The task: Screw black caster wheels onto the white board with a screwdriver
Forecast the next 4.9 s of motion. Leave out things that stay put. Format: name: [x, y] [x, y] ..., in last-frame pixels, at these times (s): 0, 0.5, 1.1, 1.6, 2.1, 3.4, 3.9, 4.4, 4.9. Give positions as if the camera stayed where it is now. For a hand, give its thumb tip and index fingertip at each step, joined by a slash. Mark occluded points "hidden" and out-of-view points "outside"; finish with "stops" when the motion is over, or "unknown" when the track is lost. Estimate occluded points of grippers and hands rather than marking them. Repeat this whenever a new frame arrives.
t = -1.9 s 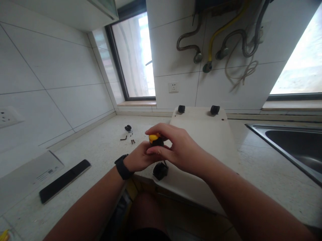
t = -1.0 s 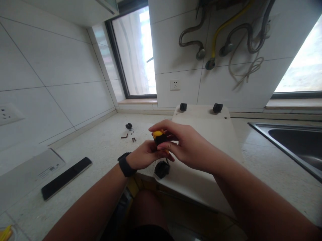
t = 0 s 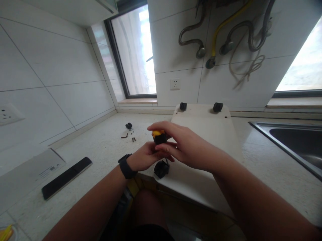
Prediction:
yellow and black screwdriver: [161, 141] [166, 144] [192, 119] [196, 118] [191, 119] [190, 119] [192, 118] [205, 112] [211, 110]
black caster wheel: [129, 126] [129, 126] [129, 126] [129, 126] [129, 126] [132, 126] [128, 125] [172, 135] [216, 176]
left hand: [168, 153]/[173, 153] [161, 148]/[171, 144] [151, 141]/[155, 151] [132, 132]/[132, 135] [133, 133]/[131, 134] [130, 129]/[132, 123] [129, 127]/[126, 123] [168, 139]/[168, 130] [217, 184]/[219, 171]
right hand: [158, 145]/[147, 129] [161, 145]/[154, 124] [197, 104]/[203, 104] [202, 106]/[208, 108] [196, 106]/[201, 107] [194, 106]/[200, 106] [196, 105]/[201, 105] [216, 98]/[218, 102] [227, 96]/[223, 97]

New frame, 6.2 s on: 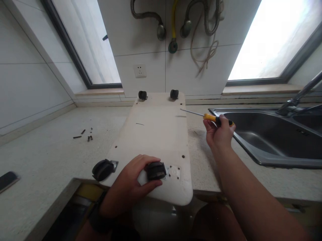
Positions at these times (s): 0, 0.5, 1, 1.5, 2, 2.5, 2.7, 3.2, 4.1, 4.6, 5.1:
yellow and black screwdriver: [208, 117] [206, 118] [206, 119] [205, 120] [204, 121] [203, 121] [204, 121] [205, 121] [205, 121] hidden hidden
black caster wheel: [156, 171] [166, 171] [165, 171] [169, 172] [172, 170] [171, 167] [175, 166] [178, 163] [177, 146] [182, 144] [184, 145]
white board with casters: [154, 134] [154, 134] [154, 134] [154, 134] [154, 134] [154, 134] [154, 134] [155, 132] [158, 128] stops
left hand: [160, 179]/[160, 163] [170, 184]/[168, 162] [166, 180]/[169, 160] [164, 179]/[173, 158] [168, 180]/[174, 157] [168, 175]/[172, 155] [170, 173]/[177, 154] [171, 168]/[184, 151] [172, 154]/[183, 138] [176, 152]/[188, 138] [177, 153]/[188, 139]
right hand: [221, 115]/[226, 119] [218, 118]/[226, 122] [218, 119]/[226, 122] [217, 119]/[224, 122] [215, 119]/[223, 122] [215, 119]/[222, 122] [218, 117]/[218, 118] [222, 116]/[218, 116] [222, 117]/[218, 116] unknown

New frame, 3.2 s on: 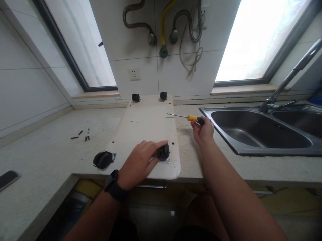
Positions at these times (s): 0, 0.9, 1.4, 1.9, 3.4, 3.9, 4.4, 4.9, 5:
black caster wheel: [164, 152] [162, 138] [166, 136] [167, 137] [165, 136] stops
left hand: [158, 157]/[168, 142] [158, 145]/[167, 131] [162, 143]/[171, 131] [162, 143]/[171, 132] [164, 145]/[166, 132] stops

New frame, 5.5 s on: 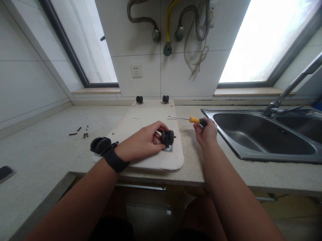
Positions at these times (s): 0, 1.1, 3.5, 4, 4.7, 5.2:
yellow and black screwdriver: [194, 120] [194, 121] hidden hidden [210, 143] [220, 192]
small dark screw: hidden hidden [85, 135] [82, 132] [65, 116] [105, 157]
left hand: [165, 146]/[169, 134] [166, 147]/[171, 134] [82, 132]/[83, 133] [82, 132]/[82, 131] [62, 115]/[63, 113] [144, 215]/[153, 197]

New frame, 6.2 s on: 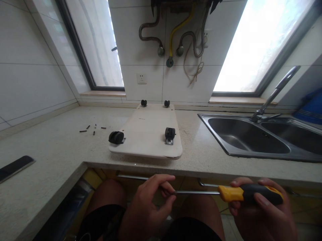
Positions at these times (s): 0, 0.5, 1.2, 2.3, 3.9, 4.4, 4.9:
yellow and black screwdriver: [229, 193] [235, 204] [235, 172] [197, 128] hidden hidden [180, 124]
small dark screw: [174, 193] [173, 195] [179, 168] [167, 140] hidden hidden [163, 140]
left hand: [169, 196]/[175, 179] [167, 195]/[180, 187] [160, 163]/[165, 169] [160, 151]/[164, 156] stops
right hand: [248, 193]/[260, 181] [259, 206]/[288, 196] [252, 170]/[276, 164] [203, 123]/[225, 104] unknown

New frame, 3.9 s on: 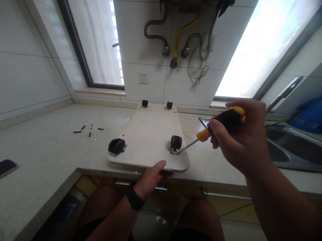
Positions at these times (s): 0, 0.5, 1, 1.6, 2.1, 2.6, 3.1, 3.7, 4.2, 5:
yellow and black screwdriver: hidden hidden [198, 136] [195, 128] [195, 126] [196, 128] [196, 126] [196, 123] [198, 120] [195, 117]
small dark screw: hidden hidden [177, 154] [180, 155] [181, 154] [182, 155] [182, 155] [185, 153] hidden hidden
left hand: [166, 159]/[171, 166] [165, 159]/[171, 164] [166, 159]/[171, 164] [166, 159]/[171, 166] [166, 158]/[172, 166] [167, 159]/[172, 165] [167, 157]/[173, 166] [165, 156]/[175, 174] [186, 146]/[181, 148] [202, 126]/[201, 122]

